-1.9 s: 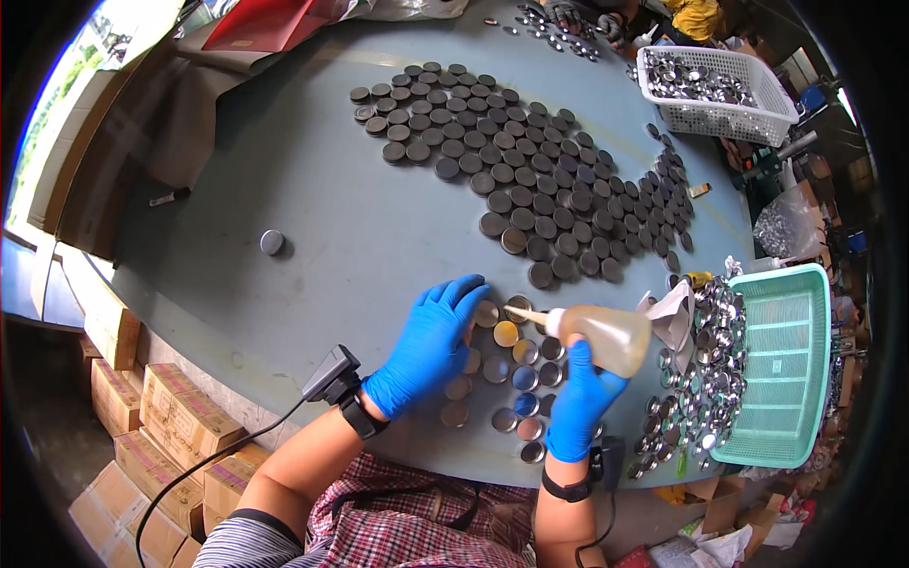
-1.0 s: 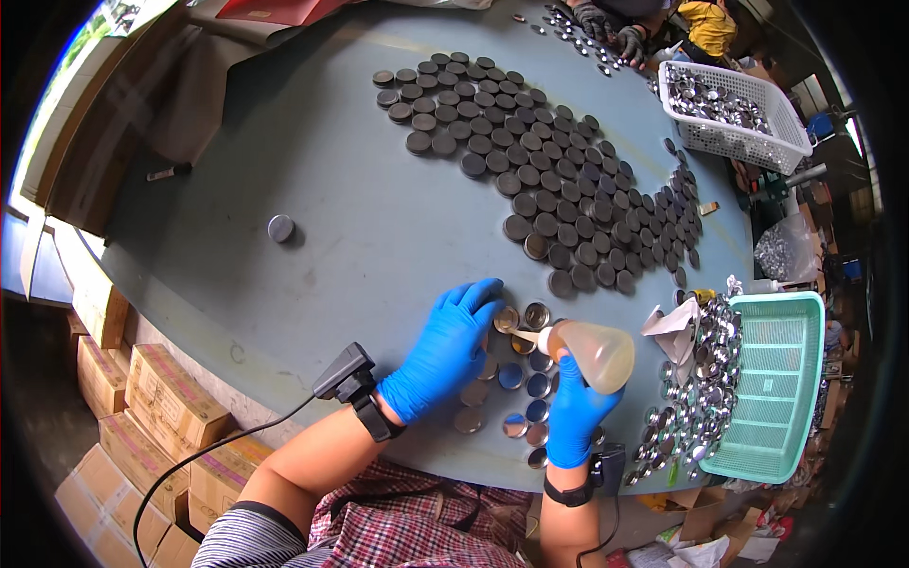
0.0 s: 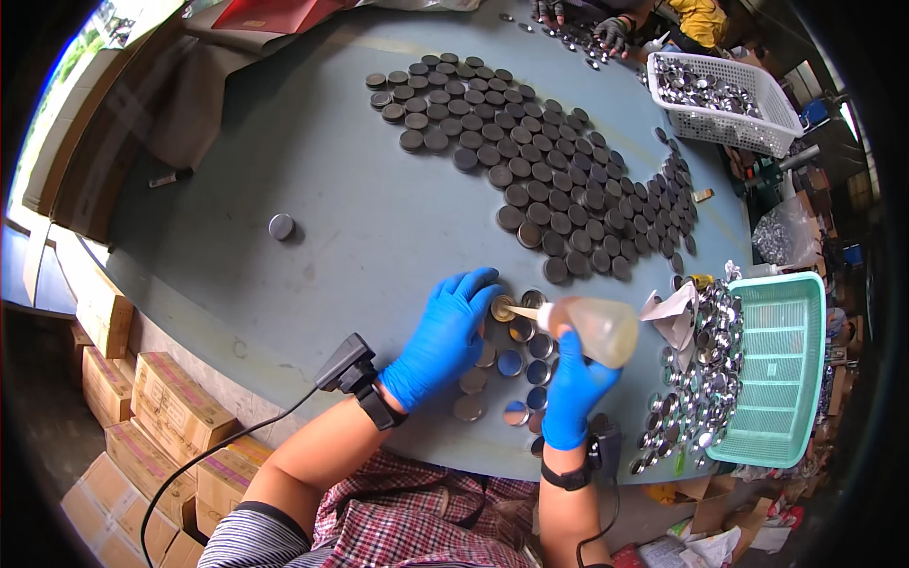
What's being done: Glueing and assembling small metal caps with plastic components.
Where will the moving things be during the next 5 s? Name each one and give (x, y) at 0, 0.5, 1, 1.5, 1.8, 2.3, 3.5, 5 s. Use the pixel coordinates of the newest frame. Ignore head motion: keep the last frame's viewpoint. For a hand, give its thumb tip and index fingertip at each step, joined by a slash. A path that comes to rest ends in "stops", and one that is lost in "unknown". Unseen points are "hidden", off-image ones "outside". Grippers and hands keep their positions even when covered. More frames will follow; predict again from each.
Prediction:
squeeze bottle of amber glue: (594, 328) (609, 354) (603, 362) (600, 348) (635, 375) (608, 383) (616, 362) (629, 370)
round metal cap: (501, 308) (535, 303) stops
left hand: (474, 328)/(502, 287) (485, 347)/(532, 304) unknown
right hand: (560, 330)/(590, 319) (574, 352)/(603, 342) (570, 356)/(602, 348) (572, 344)/(601, 335) (611, 370)/(628, 359) (580, 374)/(608, 367) (590, 363)/(611, 347) (599, 365)/(627, 360)

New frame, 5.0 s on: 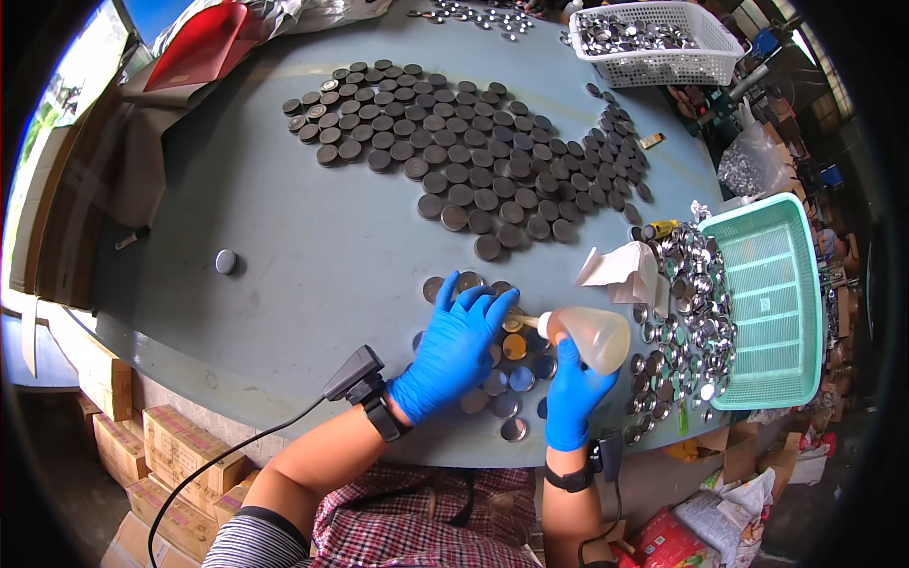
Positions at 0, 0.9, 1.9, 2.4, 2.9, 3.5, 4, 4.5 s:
squeeze bottle of amber glue: (589, 337) (593, 331) (619, 362) (615, 367) (602, 368) (597, 358) (657, 378) (612, 353)
left hand: (483, 347)/(513, 292) (478, 346)/(512, 292) (509, 361)/(541, 313) (504, 358)/(538, 313) (502, 353)/(532, 325) (495, 340)/(527, 315) (487, 365)/(529, 327) (415, 413)/(439, 389)
right hand: (554, 337)/(585, 325) (564, 330)/(588, 319) (586, 360)/(614, 351) (584, 362)/(612, 354) (569, 366)/(600, 357) (574, 359)/(603, 347) (656, 380)/(649, 357) (587, 357)/(608, 342)

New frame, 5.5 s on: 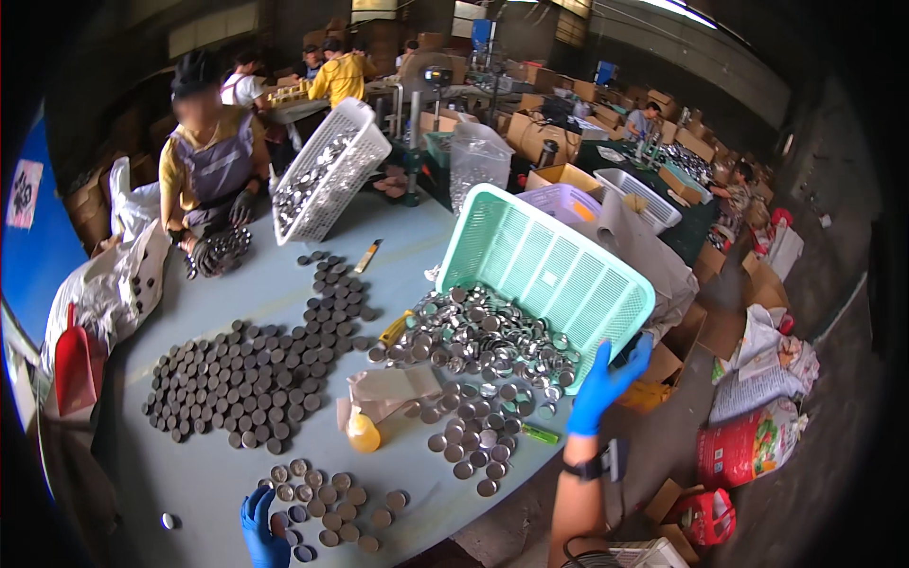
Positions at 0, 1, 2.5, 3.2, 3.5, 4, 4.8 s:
mint green plastic basket: (543, 284) (445, 333) (525, 269) (528, 258) stops
translucent white squeeze bottle: hidden (522, 221) (586, 130) (351, 430) (249, 521) (201, 528) (210, 511)
left hand: (276, 523)/(275, 498) (438, 380)/(461, 323) (514, 256)/(527, 209) (391, 492)/(359, 337) (303, 524)/(269, 429) (270, 509)/(223, 439) (264, 501)/(217, 446)
right hand: (610, 343)/(648, 338) (520, 396)/(547, 366) (646, 110)/(626, 97) (459, 333)/(408, 313) (261, 526)/(220, 496) (235, 559)/(198, 559) (238, 553)/(209, 552)

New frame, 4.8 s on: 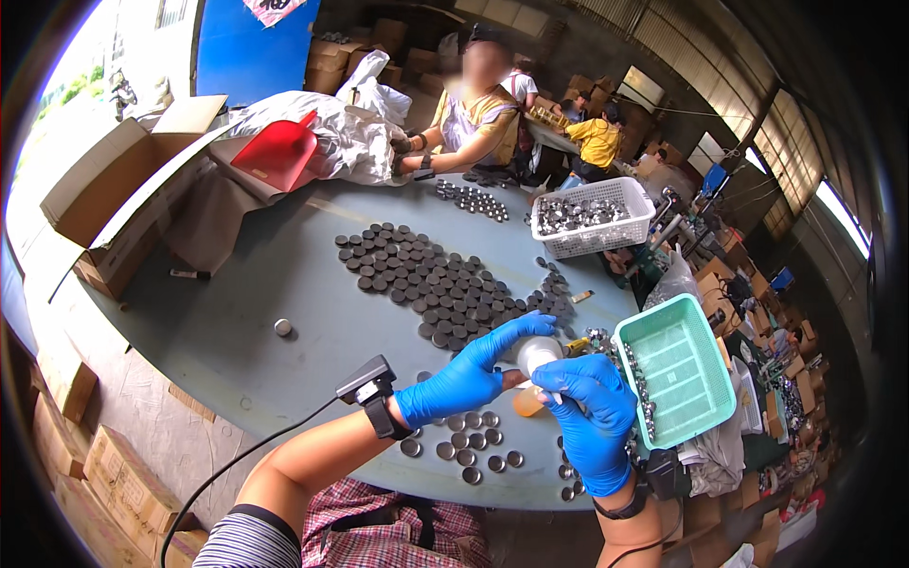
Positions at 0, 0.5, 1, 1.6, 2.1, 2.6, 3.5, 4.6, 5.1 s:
translucent white squeeze bottle: (538, 356) (470, 326) (41, 240) (411, 274) (509, 360) (518, 374) (352, 303) stops
left hand: (531, 381)/(548, 324) (463, 325)/(481, 306) (151, 231)/(178, 159) (356, 276)/(402, 221) (488, 359)/(508, 333) (479, 369)/(495, 349) (347, 334)/(328, 306) (422, 350)/(430, 343) (414, 361)/(415, 353)
right hand: (536, 397)/(539, 380) (558, 375)/(560, 343) (409, 443)/(388, 430) (350, 467)/(343, 444) (513, 396)/(520, 363) (535, 402)/(510, 376) (461, 354)/(474, 357) (469, 379)/(481, 369) (485, 426)/(494, 413)

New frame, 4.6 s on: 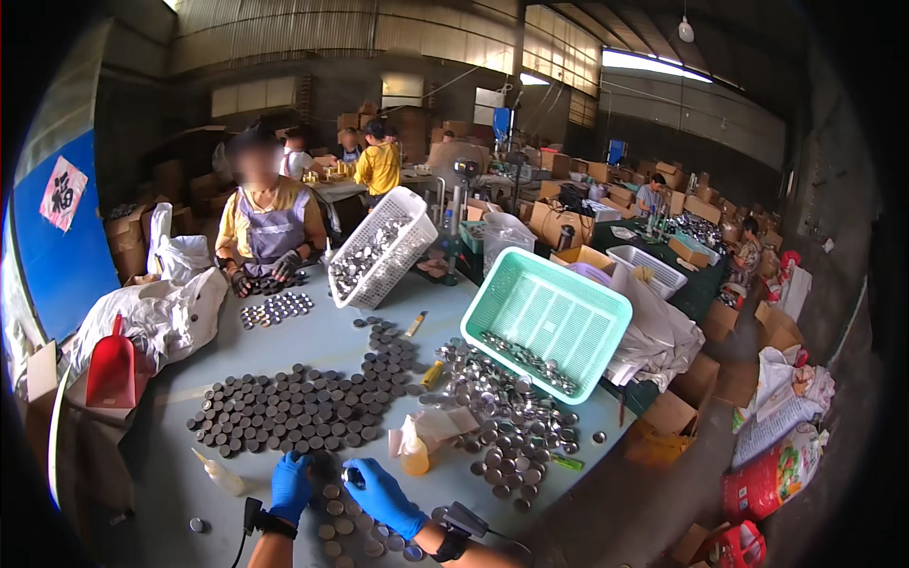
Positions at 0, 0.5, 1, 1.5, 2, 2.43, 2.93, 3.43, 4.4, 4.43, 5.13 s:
metal cap with dark insert: hidden hidden hidden hidden hidden hidden hidden (278, 532) hidden hidden (237, 540)
left hand: (310, 473)/(311, 463) (305, 489)/(300, 483) (308, 499)/(304, 488) (323, 488)/(318, 469) (308, 491)/(302, 479) (337, 495)/(333, 489) (289, 509)/(286, 499) (268, 519)/(259, 505) (295, 483)/(294, 473) (293, 483)/(291, 473) (318, 504)/(317, 501)
right hand: (348, 479)/(351, 465) (388, 509)/(387, 494) (358, 487)/(356, 469) (367, 478)/(366, 477) (370, 475)/(372, 475) (370, 473)/(371, 473) (317, 496)/(317, 488) (326, 464)/(336, 465) (353, 471)/(351, 461) (352, 469)/(348, 459) (348, 500)/(344, 495)

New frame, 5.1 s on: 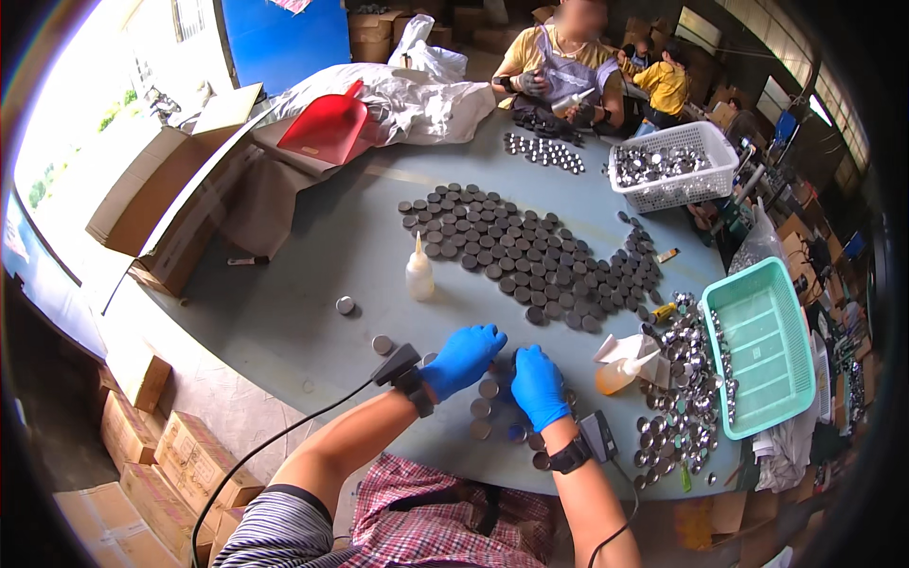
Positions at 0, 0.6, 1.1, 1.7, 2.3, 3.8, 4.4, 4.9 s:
left hand: (494, 355)/(494, 352) (414, 369)/(427, 351) (512, 303)/(515, 295) (511, 318)/(509, 314) (542, 383)/(547, 369) (525, 353)/(531, 334) (452, 357)/(458, 338) (436, 283)/(408, 254)
right hand: (522, 370)/(522, 362) (435, 318)/(428, 289) (536, 328)/(538, 319) (557, 343)/(559, 334) (561, 382)/(559, 370) (553, 338)/(556, 333) (572, 406)/(578, 392) (556, 366)/(565, 363)

